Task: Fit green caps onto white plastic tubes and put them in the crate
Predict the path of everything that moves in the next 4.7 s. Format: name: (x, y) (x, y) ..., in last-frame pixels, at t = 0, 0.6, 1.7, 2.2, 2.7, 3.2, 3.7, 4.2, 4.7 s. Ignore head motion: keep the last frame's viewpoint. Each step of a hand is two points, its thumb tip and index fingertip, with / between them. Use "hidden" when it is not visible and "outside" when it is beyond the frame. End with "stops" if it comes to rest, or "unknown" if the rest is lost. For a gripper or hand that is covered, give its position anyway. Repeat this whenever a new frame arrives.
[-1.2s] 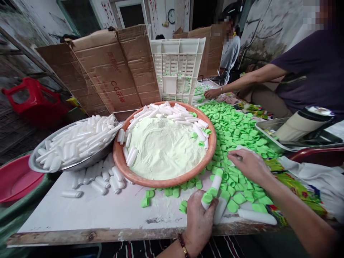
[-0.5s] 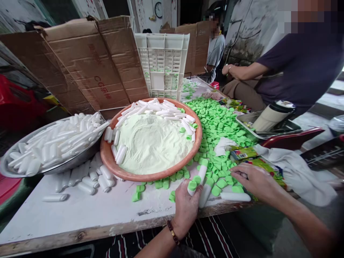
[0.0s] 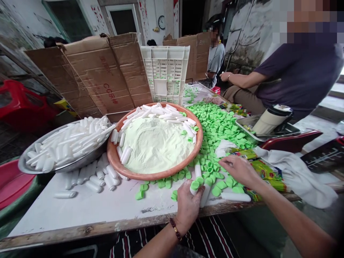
bunch of white tubes with green caps: (196, 186) (196, 186) (200, 187) (195, 190) (190, 196) (189, 193) (193, 197) (208, 190) (182, 188)
white tube with green cap: (205, 194) (205, 194) (205, 194) (205, 194) (205, 194) (205, 194) (213, 196) (221, 197) hidden
left hand: (201, 185)/(200, 189) (200, 185)/(200, 189) (203, 189)/(201, 190) (197, 190)/(198, 191) (190, 197)/(193, 196) (190, 196)/(191, 197) (191, 199)/(192, 198) (207, 197)/(203, 196) (190, 197)/(191, 196)
right hand: (219, 162)/(219, 165) (206, 157)/(207, 158) (205, 165)/(207, 174) (192, 174)/(189, 172) (187, 181)/(189, 182) (194, 178)/(192, 176) (190, 194)/(191, 197) (219, 186)/(219, 188) (197, 173)/(198, 173)

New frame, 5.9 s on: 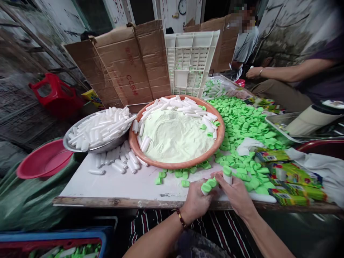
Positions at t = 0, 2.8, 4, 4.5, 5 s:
left hand: (214, 198)/(216, 198) (154, 147)/(153, 146) (157, 149)/(153, 150) (159, 149)/(156, 150) (160, 148)/(158, 150)

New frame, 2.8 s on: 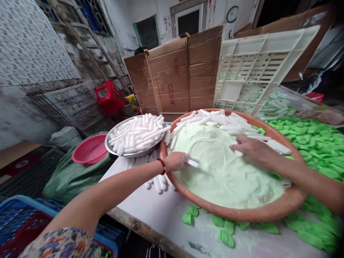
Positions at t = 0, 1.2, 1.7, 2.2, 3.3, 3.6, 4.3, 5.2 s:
bunch of white plastic tubes: (191, 163) (192, 162) (196, 166) (196, 163) (205, 157) (199, 153) (200, 146) (210, 148)
white plastic tube: hidden hidden hidden hidden (213, 160) (219, 167) (211, 155) hidden
left hand: (187, 163)/(185, 162) (191, 169)/(186, 167) (194, 170)/(190, 168) (195, 168)/(191, 169) (200, 161)/(197, 160) (201, 160)/(196, 159) (201, 151)/(199, 151) (223, 156)/(220, 149)

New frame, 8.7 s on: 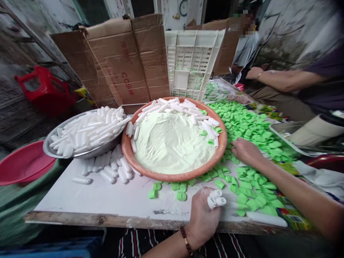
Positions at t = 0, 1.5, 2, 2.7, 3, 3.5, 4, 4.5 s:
bunch of white plastic tubes: (216, 200) (224, 208) (223, 201) (217, 208) (209, 202) (206, 196) (203, 198) (201, 198)
green plastic cap: hidden (226, 202) (224, 195) (217, 200) (209, 194) (205, 190) (203, 193) (202, 193)
green plastic cap: hidden hidden (242, 169) (227, 198) (222, 199) hidden hidden hidden
left hand: (215, 204)/(220, 204) (220, 212)/(224, 211) (222, 207)/(225, 201) (214, 210)/(214, 209) (208, 204)/(212, 201) (212, 203)/(210, 197) stops
right hand: (231, 145)/(230, 149) (230, 156)/(231, 155) (243, 170)/(241, 167) (226, 197)/(221, 199) (222, 198)/(219, 201) unknown

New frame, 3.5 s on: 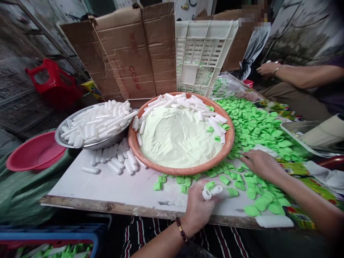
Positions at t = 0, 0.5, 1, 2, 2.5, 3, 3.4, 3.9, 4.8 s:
green plastic cap: hidden (227, 180) (223, 180) (222, 188) (216, 188) hidden hidden hidden hidden
left hand: (217, 199)/(215, 193) (218, 201)/(215, 193) (216, 200)/(214, 195) (217, 202)/(216, 197) (213, 199)/(216, 196) (213, 192)/(213, 197) (214, 193)/(215, 198) (215, 195)/(215, 201) (216, 192)/(219, 193)

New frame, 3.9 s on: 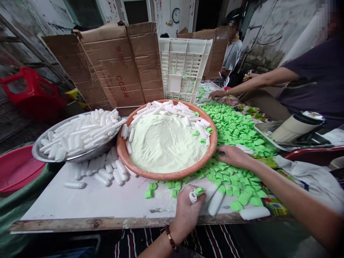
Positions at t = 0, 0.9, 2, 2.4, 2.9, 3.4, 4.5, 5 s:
bunch of white plastic tubes: (196, 195) (195, 195) (199, 207) (199, 202) (204, 205) (201, 203) (205, 200) outside
green plastic cap: hidden hidden (224, 168) (202, 201) (205, 202) (203, 203) (206, 199) hidden
left hand: (203, 196)/(204, 202) (204, 193)/(207, 193) (210, 200)/(208, 208) (208, 201)/(202, 214) (209, 200)/(206, 213) (208, 198)/(203, 212) (205, 200)/(210, 207) unknown
right hand: (218, 158)/(217, 157) (204, 188)/(198, 184) (221, 170)/(218, 169) (204, 203)/(203, 200) (204, 201)/(209, 207) (223, 163)/(220, 162) (204, 204)/(200, 199) unknown

